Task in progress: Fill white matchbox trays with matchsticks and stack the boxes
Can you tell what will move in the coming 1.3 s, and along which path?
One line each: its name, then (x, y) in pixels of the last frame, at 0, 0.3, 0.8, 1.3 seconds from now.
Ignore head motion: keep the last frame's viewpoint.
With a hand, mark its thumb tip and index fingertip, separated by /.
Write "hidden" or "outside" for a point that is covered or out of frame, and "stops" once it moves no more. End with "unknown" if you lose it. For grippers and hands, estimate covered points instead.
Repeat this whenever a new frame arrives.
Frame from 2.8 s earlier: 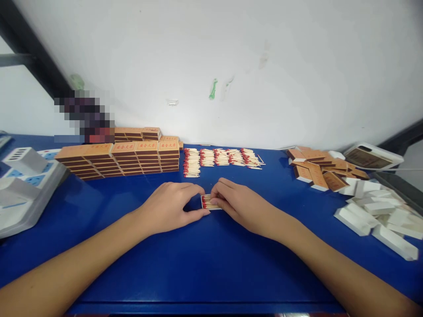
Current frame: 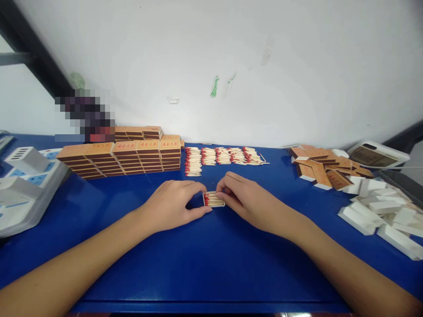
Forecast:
right hand: (219, 193)/(220, 198) (218, 196)/(217, 199) (259, 162)/(258, 164) (259, 163)/(262, 165)

